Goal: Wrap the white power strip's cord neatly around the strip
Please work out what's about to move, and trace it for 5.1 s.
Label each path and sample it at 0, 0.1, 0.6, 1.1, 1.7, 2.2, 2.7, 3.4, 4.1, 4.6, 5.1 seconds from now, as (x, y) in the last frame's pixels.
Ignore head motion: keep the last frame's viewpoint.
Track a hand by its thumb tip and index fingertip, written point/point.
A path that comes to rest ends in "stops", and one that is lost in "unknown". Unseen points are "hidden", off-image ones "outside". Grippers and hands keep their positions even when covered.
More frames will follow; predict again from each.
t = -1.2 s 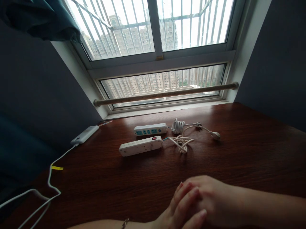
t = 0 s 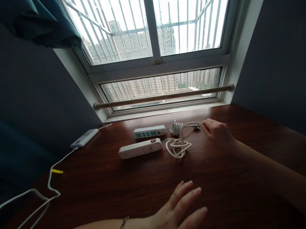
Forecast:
white power strip with red switch and cord: (141, 149) (140, 149) (139, 150) (137, 151) (137, 151) (136, 151) (137, 151) (137, 150) (144, 151) (147, 151) (147, 152)
left hand: outside/(202, 213) (192, 215)/(198, 199) (180, 162)/(188, 157) (165, 153)/(170, 148) (167, 150)/(169, 146) (169, 149)/(170, 144) (163, 139)/(165, 138) (159, 136)/(158, 130) (148, 129)/(151, 133) (157, 137)/(152, 132) (157, 138)/(150, 132)
right hand: (202, 125)/(203, 127) (200, 124)/(202, 127) (190, 117)/(187, 116) (193, 111)/(193, 111) (189, 120)/(192, 122) (183, 127)/(187, 129) (182, 132)/(184, 135) (181, 147)/(184, 148) (176, 137)/(184, 140) (173, 137)/(173, 134) (166, 128)/(162, 125)

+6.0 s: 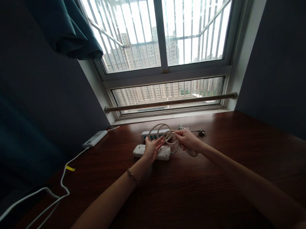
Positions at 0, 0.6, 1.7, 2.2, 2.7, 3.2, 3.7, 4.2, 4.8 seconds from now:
white power strip with red switch and cord: (157, 153) (154, 153) (152, 154) (152, 155) (153, 154) (152, 155) (152, 157) stops
right hand: (174, 136)/(172, 140) (174, 136)/(173, 138) (166, 146)/(166, 146) (165, 152)/(162, 150) (166, 156)/(164, 150) (167, 146)/(167, 143) (166, 147)/(168, 143) (165, 148)/(168, 145) (168, 151)/(167, 146)

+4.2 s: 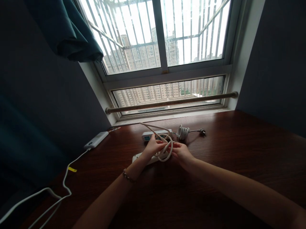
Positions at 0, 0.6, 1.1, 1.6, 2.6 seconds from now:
left hand: (170, 143)/(162, 135) (167, 139)/(158, 133) (159, 132)/(157, 131) (153, 128)/(149, 122) (169, 140)/(164, 126)
right hand: (166, 149)/(168, 145) (169, 151)/(168, 147) (172, 152)/(169, 148) (175, 150)/(176, 145) (218, 107)/(211, 100)

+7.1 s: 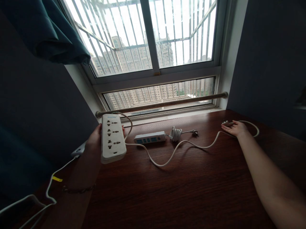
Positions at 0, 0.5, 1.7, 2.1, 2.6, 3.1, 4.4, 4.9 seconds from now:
white power strip with red switch and cord: (113, 137) (114, 137) (114, 138) (114, 138) (121, 143) (138, 139) (140, 147) (150, 170)
left hand: (109, 124)/(120, 123) (109, 124)/(120, 122) (109, 123)/(123, 124) (113, 120)/(125, 126) (120, 121)/(135, 127) (147, 146)/(146, 127) (138, 150)/(142, 136) (145, 159)/(152, 153)
right hand: (232, 122)/(229, 121) (231, 121)/(231, 121) (230, 121)/(230, 121) (230, 120)/(228, 121) (238, 107)/(236, 105) (165, 155)/(157, 126) (167, 134)/(170, 113) (161, 143)/(159, 124)

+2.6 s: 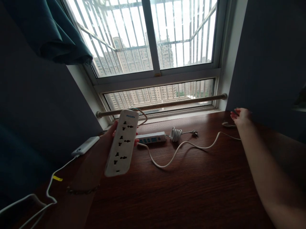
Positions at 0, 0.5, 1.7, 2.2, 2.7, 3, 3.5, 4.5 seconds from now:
white power strip with red switch and cord: (122, 143) (140, 139) (142, 146) (152, 169) (143, 146) (123, 136) (145, 134) (162, 141)
left hand: (122, 121)/(136, 127) (148, 146)/(147, 127) (140, 149)/(143, 136) (146, 158)/(153, 153) (146, 152)/(137, 132) (130, 131)/(131, 133) (147, 147)/(143, 128) (156, 152)/(153, 133)
right hand: (237, 108)/(235, 106) (165, 154)/(158, 126) (167, 134)/(171, 113) (162, 143)/(160, 124) unknown

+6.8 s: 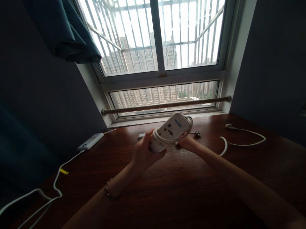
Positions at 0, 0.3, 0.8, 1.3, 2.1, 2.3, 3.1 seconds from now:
white power strip with red switch and cord: (165, 134) (143, 128) (156, 135) (170, 152) (177, 151) (163, 133) (151, 131)
left hand: (165, 150)/(157, 131) (147, 129)/(143, 130) (157, 147)/(149, 134) (162, 156)/(168, 141) (171, 161)/(168, 140) (164, 147)/(154, 131) (154, 142)/(147, 136)
right hand: (170, 137)/(168, 133) (182, 145)/(183, 141) (173, 142)/(179, 143) (172, 143)/(175, 143) (170, 142)/(167, 143) (172, 148)/(171, 141) (180, 142)/(186, 145)

